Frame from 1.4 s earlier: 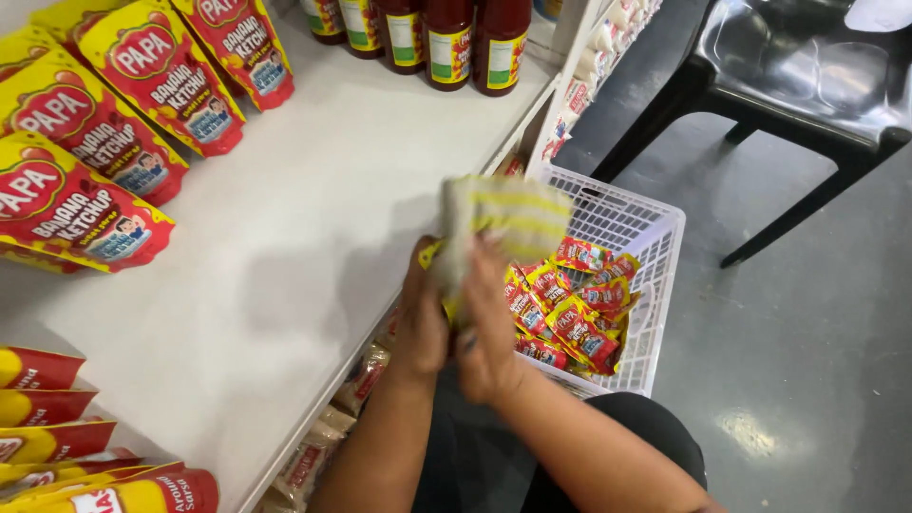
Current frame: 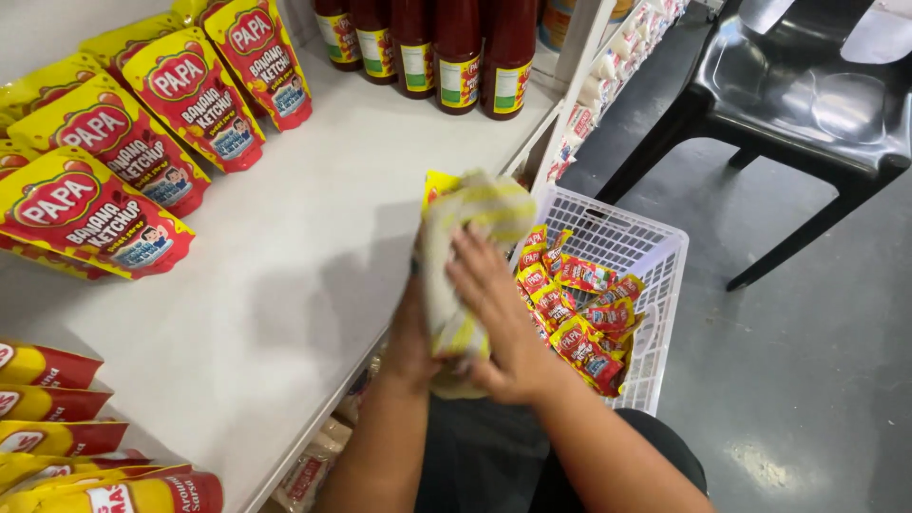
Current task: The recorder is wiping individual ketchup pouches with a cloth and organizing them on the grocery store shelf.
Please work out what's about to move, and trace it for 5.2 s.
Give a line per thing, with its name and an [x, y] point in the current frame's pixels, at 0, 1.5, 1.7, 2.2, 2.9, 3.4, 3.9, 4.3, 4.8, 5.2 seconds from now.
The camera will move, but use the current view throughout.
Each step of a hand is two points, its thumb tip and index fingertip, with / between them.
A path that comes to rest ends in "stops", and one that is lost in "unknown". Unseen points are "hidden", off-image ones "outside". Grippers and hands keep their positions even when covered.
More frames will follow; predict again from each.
yellow and grey striped cloth: [467, 249] [486, 291] [483, 313] [517, 353] [443, 320] [294, 230] [270, 224] [295, 206] [623, 259] [619, 275]
Papa banana ketchup pouch: [439, 235] [454, 266] [444, 240] [480, 242] [391, 224] [210, 152] [193, 213] [198, 178] stops
left hand: [459, 319]/[439, 237] [438, 296]/[446, 211] [445, 264]/[409, 198] [418, 215]/[430, 199] [347, 209]/[359, 189] [229, 223]/[181, 211] [252, 221]/[191, 220] [283, 219]/[208, 207] [547, 287]/[550, 268] [517, 315]/[502, 316]
right hand: [466, 371]/[442, 257] [488, 311]/[470, 259] [472, 339]/[465, 286] [549, 268]/[528, 272] [441, 238]/[434, 199] [262, 147]/[259, 142] [233, 163]/[234, 157] [274, 144]/[281, 137] [656, 223]/[639, 212] [616, 266]/[616, 243]

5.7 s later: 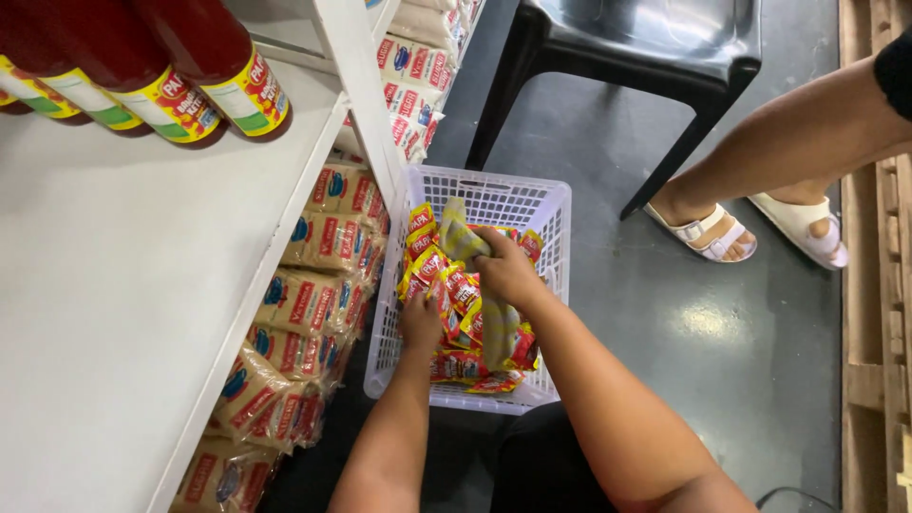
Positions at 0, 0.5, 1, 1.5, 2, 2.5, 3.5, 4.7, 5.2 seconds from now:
yellow and grey striped cloth: [477, 264] [352, 271] [300, 435] [299, 429] [233, 482] [177, 499] [316, 478] [310, 452] [288, 459]
Papa banana ketchup pouch: [432, 285] [397, 321] [328, 392] outside [48, 454] outside outside [97, 511] outside
left hand: [432, 297]/[430, 305] [369, 316]/[389, 284] [331, 432]/[363, 394] outside outside/[75, 367] outside/[122, 423] outside/[268, 439] outside/[73, 422] outside
right hand: [473, 266]/[462, 235] [373, 328]/[352, 264] [316, 417]/[305, 332] [291, 352]/[282, 318] outside outside [310, 425]/[297, 362] [312, 378]/[279, 394] [270, 420]/[261, 403]

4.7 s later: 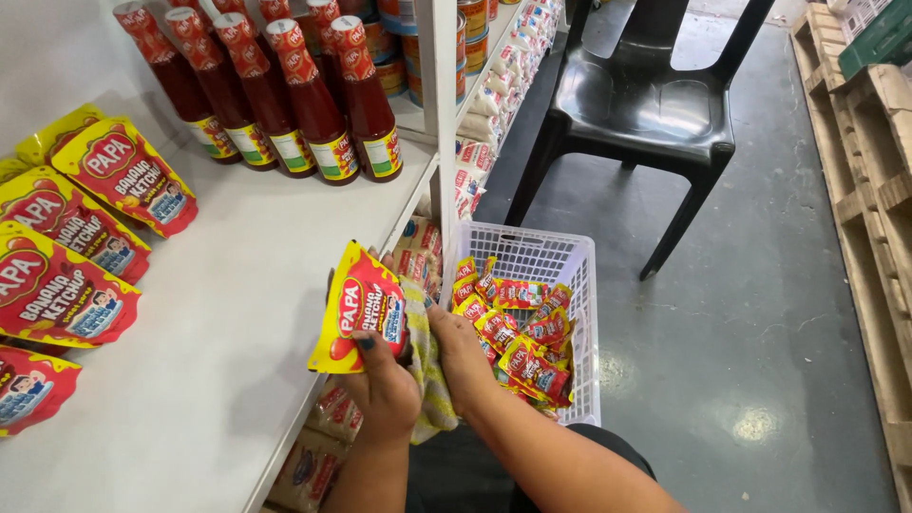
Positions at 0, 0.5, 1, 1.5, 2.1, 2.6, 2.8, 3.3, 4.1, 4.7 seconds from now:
yellow and grey striped cloth: [426, 363] [416, 360] [427, 353] [436, 285] [398, 289] [455, 313] [481, 316] [341, 331] [236, 293] [362, 245]
Papa banana ketchup pouch: [363, 313] [324, 309] [330, 299] [365, 262] [348, 286] [332, 289] [332, 271] [262, 258] [151, 241] [149, 231]
left hand: [366, 336]/[346, 278] [327, 330]/[308, 258] [324, 322]/[312, 257] [392, 284]/[340, 238] [367, 335]/[369, 277] [323, 292]/[332, 255] [322, 283]/[316, 265] [225, 264]/[233, 251] [208, 306]/[138, 294] [290, 280]/[252, 238]
right hand: [432, 309]/[406, 325] [409, 329]/[400, 324] [436, 306]/[420, 296] [411, 342]/[426, 311] [419, 365]/[385, 332] [494, 298]/[484, 254] [484, 270]/[475, 291] [299, 250]/[294, 238] [177, 221]/[170, 219] [381, 183]/[388, 135]

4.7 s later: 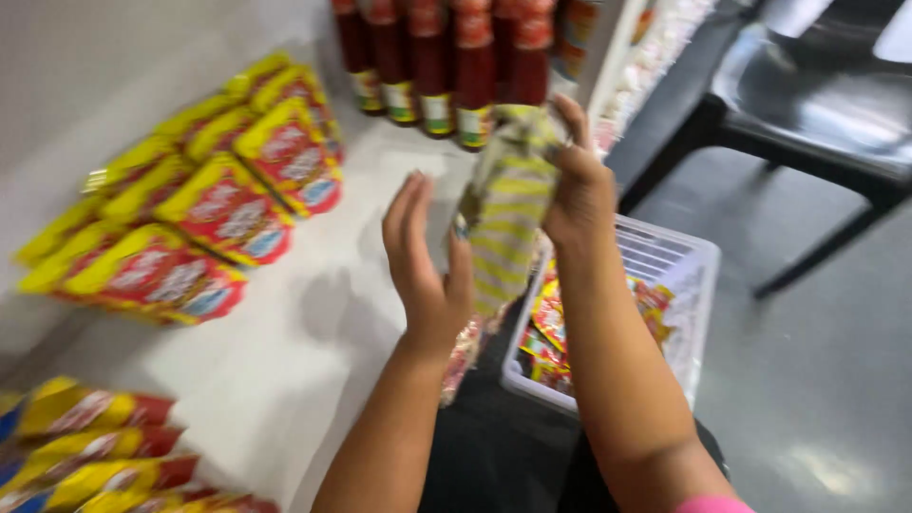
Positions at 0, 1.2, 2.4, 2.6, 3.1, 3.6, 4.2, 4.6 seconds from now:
yellow and grey striped cloth: [506, 207] [667, 268] [580, 206] [549, 202] [498, 231] [578, 277] [506, 231] [563, 256]
Papa banana ketchup pouch: hidden hidden [522, 258] [514, 282] [483, 270] [494, 269] [472, 242] [510, 277]
left hand: [456, 230]/[433, 184] [596, 342]/[573, 338] [528, 272]/[522, 272] [525, 290]/[523, 285] [464, 284]/[470, 250] [483, 276]/[491, 223] [454, 261]/[477, 241] [490, 266]/[507, 237]
right hand: [542, 147]/[559, 98] [684, 249]/[701, 227] [577, 300]/[568, 229] [551, 318]/[546, 240] [516, 310]/[518, 248] [606, 294]/[617, 230] [498, 326]/[489, 270] [546, 278]/[560, 225]

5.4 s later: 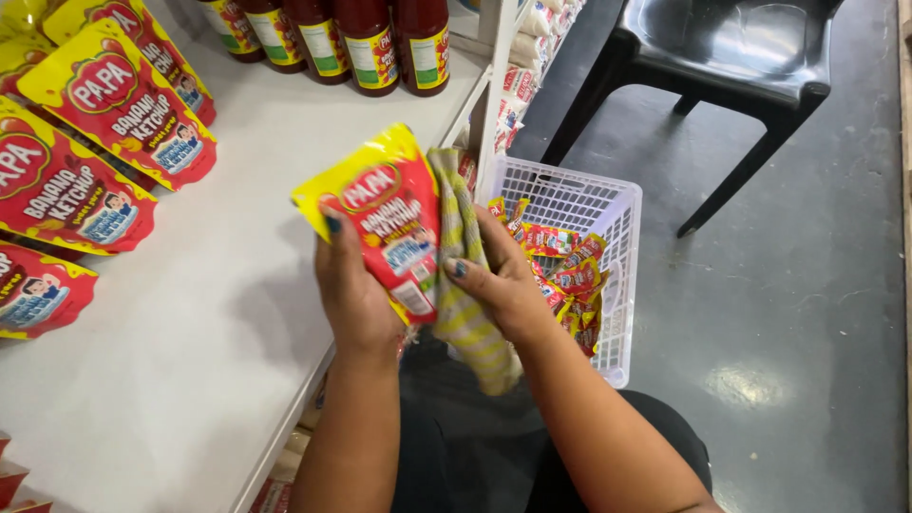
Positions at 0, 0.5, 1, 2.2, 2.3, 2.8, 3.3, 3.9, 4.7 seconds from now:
yellow and grey striped cloth: [467, 271] [471, 257] [460, 249] [485, 271] [445, 335] [278, 334] [259, 318] [296, 268] [606, 260]
Papa banana ketchup pouch: [382, 221] [368, 185] [376, 220] [314, 267] [246, 279] [41, 289] [49, 285] outside outside
left hand: [325, 217]/[355, 187] [371, 206]/[251, 173] [383, 221]/[271, 185] [319, 240]/[361, 214] [287, 249]/[317, 201] [97, 278]/[85, 258] [127, 279]/[36, 310] [141, 283]/outside [486, 282]/[477, 286]
right hand: [450, 268]/[453, 203] [456, 290]/[471, 238] [460, 281]/[462, 240] [507, 264]/[463, 208] [421, 272]/[388, 206] [193, 248]/[184, 234] [165, 252]/[152, 244] [283, 178]/[279, 169] [605, 264]/[606, 216]

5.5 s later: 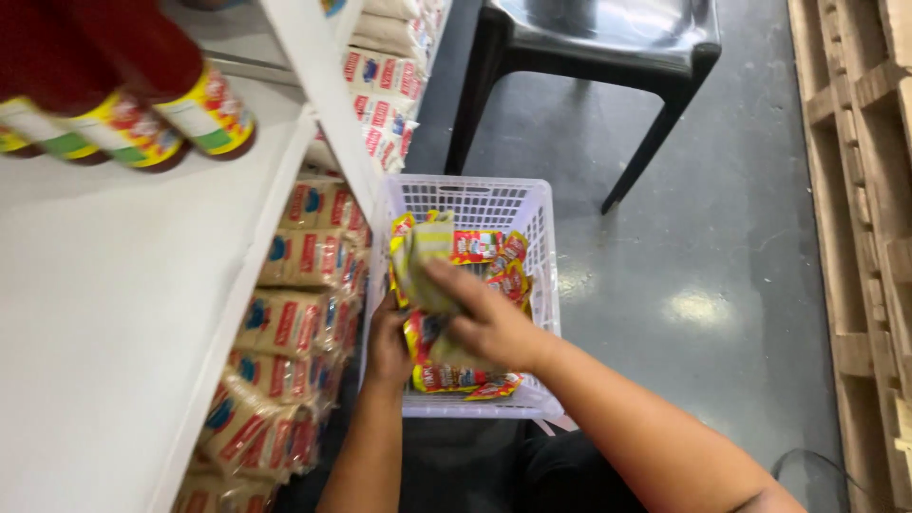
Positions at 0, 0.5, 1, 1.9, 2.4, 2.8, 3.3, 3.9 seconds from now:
yellow and grey striped cloth: [432, 278] [278, 453] outside [371, 455] outside [270, 482] [316, 448] outside
Papa banana ketchup pouch: [412, 316] [340, 486] outside [294, 488] [260, 471] outside outside [153, 501]
left hand: [411, 313]/[416, 285] [259, 458]/[317, 391] outside/[235, 482] outside/[147, 489] [194, 496]/[242, 405] [210, 489]/[282, 397] [231, 493]/[307, 389] outside/[149, 456]
right hand: [456, 323]/[422, 270] [275, 509]/[223, 425] outside [316, 409]/[320, 383] outside/[295, 467] [290, 488]/[259, 404] [316, 474]/[296, 402] outside/[241, 467]

